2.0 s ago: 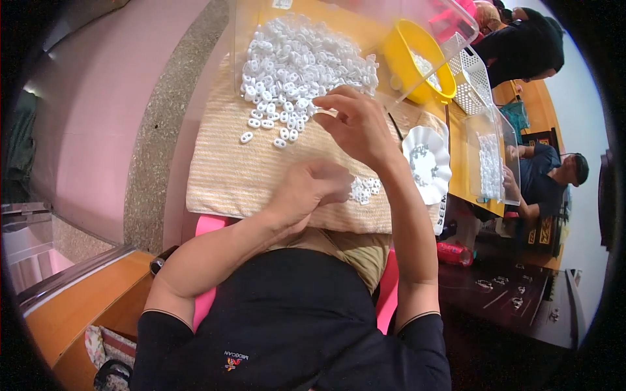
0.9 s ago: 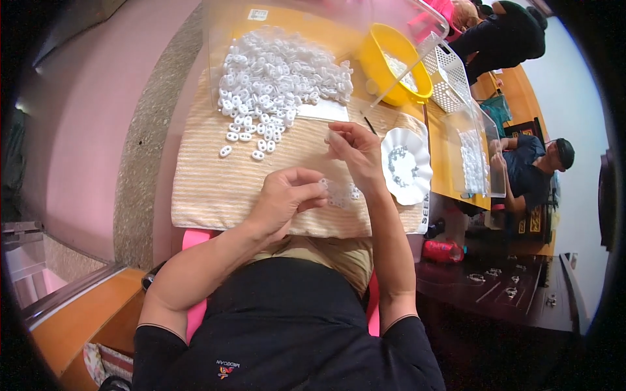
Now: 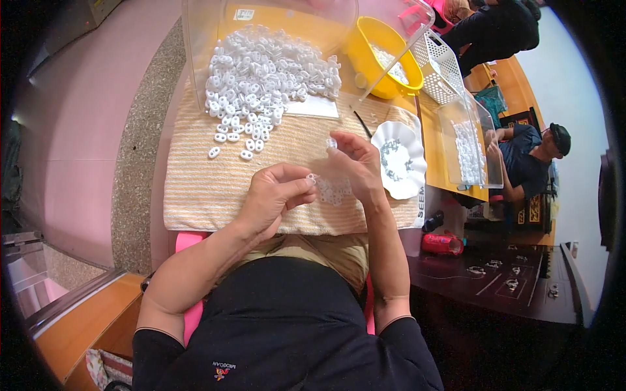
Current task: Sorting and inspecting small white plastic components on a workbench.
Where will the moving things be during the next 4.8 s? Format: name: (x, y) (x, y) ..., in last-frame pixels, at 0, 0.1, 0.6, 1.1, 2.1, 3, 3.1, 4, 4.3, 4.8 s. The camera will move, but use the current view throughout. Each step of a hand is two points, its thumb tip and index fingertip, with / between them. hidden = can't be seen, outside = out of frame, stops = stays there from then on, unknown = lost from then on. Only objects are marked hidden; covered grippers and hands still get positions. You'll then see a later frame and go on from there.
white oval two-hole plastic shell: (331, 144) (331, 145) (329, 163) (321, 176) (326, 177) (326, 175) (326, 175) (324, 177) stops
small white plastic insert: (311, 178) (311, 177) (307, 171) (309, 171) (297, 164) (303, 169) (305, 169) (309, 176) stops
left hand: (308, 181)/(308, 174) (308, 180)/(308, 174) (302, 174)/(301, 167) (304, 173)/(304, 168) (301, 170)/(299, 160) (303, 173)/(303, 166) (303, 173)/(304, 166) (310, 179)/(310, 175) stops
right hand: (332, 149)/(331, 136) (331, 150)/(331, 137) (328, 169)/(328, 153) (319, 186)/(318, 169) stops

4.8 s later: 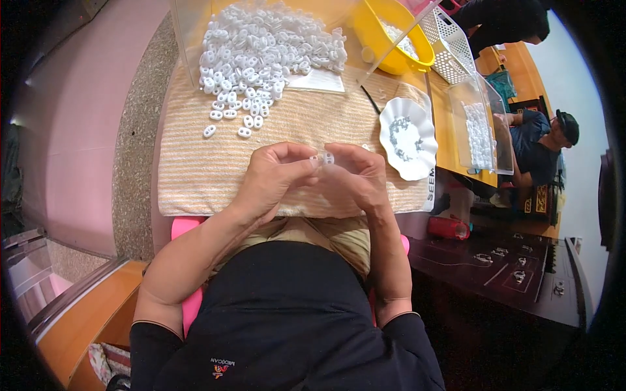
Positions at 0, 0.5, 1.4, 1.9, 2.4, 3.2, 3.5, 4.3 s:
white oval two-hole plastic shell: (329, 158) (327, 161) (328, 165) (329, 167) (330, 169) (332, 170) (333, 173) (334, 176)
left hand: (314, 162)/(315, 155) (315, 163)/(317, 158) (319, 165)/(319, 162) (317, 167)/(319, 163) (320, 168)/(321, 166) (323, 169)/(320, 168) (324, 171)/(319, 172) (326, 172)/(321, 176)
right hand: (327, 166)/(326, 147) (325, 170)/(323, 151) (327, 174)/(325, 155) (327, 178)/(325, 156) (329, 181)/(325, 161) (328, 182)/(327, 161) (329, 183)/(328, 163) (324, 188)/(326, 169)

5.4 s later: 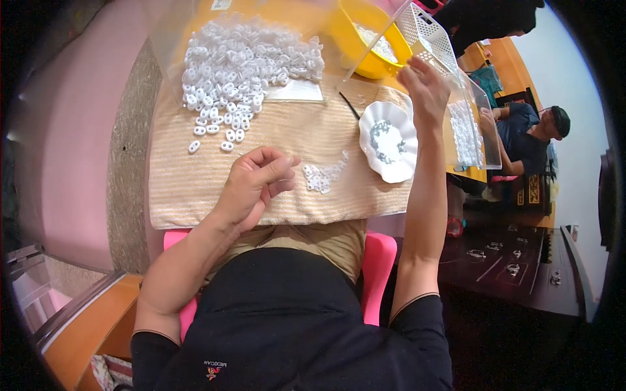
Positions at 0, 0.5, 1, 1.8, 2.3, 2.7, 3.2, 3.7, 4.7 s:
small white plastic insert: hidden hidden (301, 162) (304, 176) (305, 178) (309, 181) stops
tiny metal spring: hidden hidden hidden hidden hidden hidden hidden (396, 155) (326, 176)
left hand: (286, 159)/(287, 161) (281, 155)/(282, 157) (292, 165)/(292, 164) (300, 176)/(303, 174) (301, 181)/(304, 177) (303, 183)/(306, 173) (307, 187)/(310, 178) (306, 187)/(309, 179) (304, 184)/(303, 177)
right hand: (405, 69)/(410, 59) (312, 170)/(315, 164) (310, 172)/(308, 163) (308, 180)/(308, 172) (309, 182)/(307, 176) (384, 169)/(385, 158) (407, 157)/(406, 150) (402, 158)/(402, 153) (327, 180)/(326, 177)

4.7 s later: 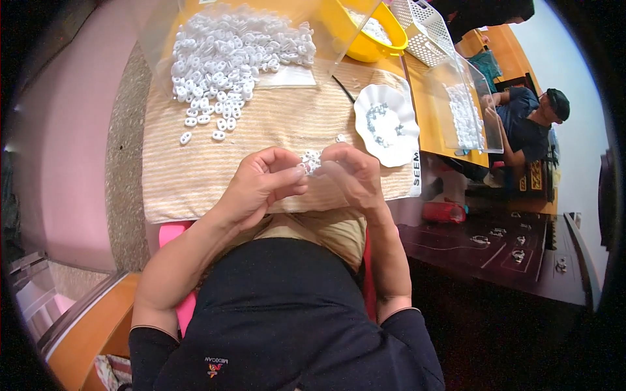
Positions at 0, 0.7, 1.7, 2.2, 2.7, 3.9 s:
tiny metal spring: (322, 161) (309, 166) (306, 167) hidden hidden hidden
right hand: (323, 166)/(322, 162) (313, 172)/(311, 168) (311, 171)/(309, 171) stops

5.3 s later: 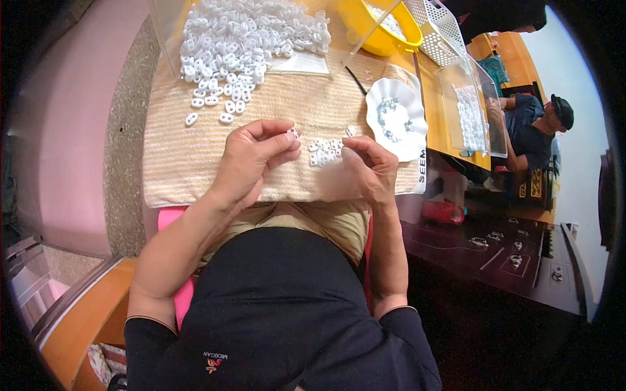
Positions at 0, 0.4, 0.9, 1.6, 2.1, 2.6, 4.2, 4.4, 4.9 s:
small white plastic insert: (292, 133) (291, 129) (294, 133) (299, 140) (310, 149) (309, 150) stops
left hand: (290, 136)/(293, 128) (286, 132)/(289, 124) (289, 136)/(291, 128) (294, 142)/(297, 136) (307, 151)/(311, 151) (307, 152)/(309, 154) (303, 156)/(305, 147) stops
right hand: (345, 151)/(344, 143) (330, 169)/(325, 157) (321, 173)/(316, 165) (319, 151)/(321, 147) (315, 152)/(315, 150) (313, 156)/(315, 149) (317, 154)/(315, 154) stops

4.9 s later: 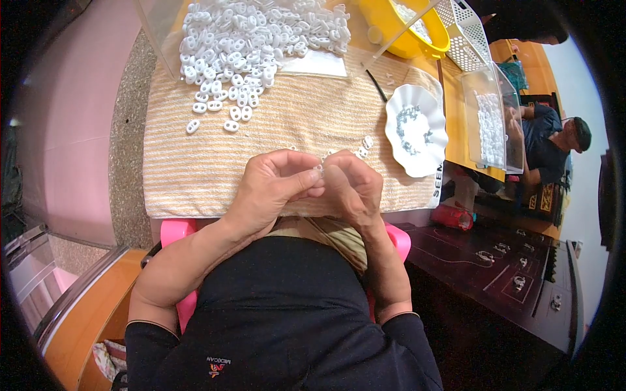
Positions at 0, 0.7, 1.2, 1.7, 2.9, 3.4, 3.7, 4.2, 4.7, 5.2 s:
small white plastic insert: (319, 169) (321, 169) (322, 170) (323, 171) (324, 170) (324, 167) (319, 162) (315, 156) (313, 154) (311, 152)
white oval two-hole plastic shell: hidden hidden hidden hidden hidden hidden hidden (271, 75) (310, 97) (327, 115)
left hand: (316, 174)/(319, 164) (317, 176)/(320, 170) (318, 174)/(321, 165) (320, 176)/(323, 166) (319, 173)/(322, 167) (319, 170)/(321, 163) (312, 165)/(316, 155) (307, 160)/(312, 148) (305, 159)/(311, 147) (303, 156)/(307, 147)
right hand: (328, 169)/(326, 172) (328, 170)/(320, 176) (332, 168)/(324, 168) (333, 171)/(328, 173) (335, 173)/(331, 162) (344, 155)/(342, 145) (317, 115)/(315, 103) (272, 76)/(281, 67) (313, 102)/(312, 92) (324, 122)/(325, 107)

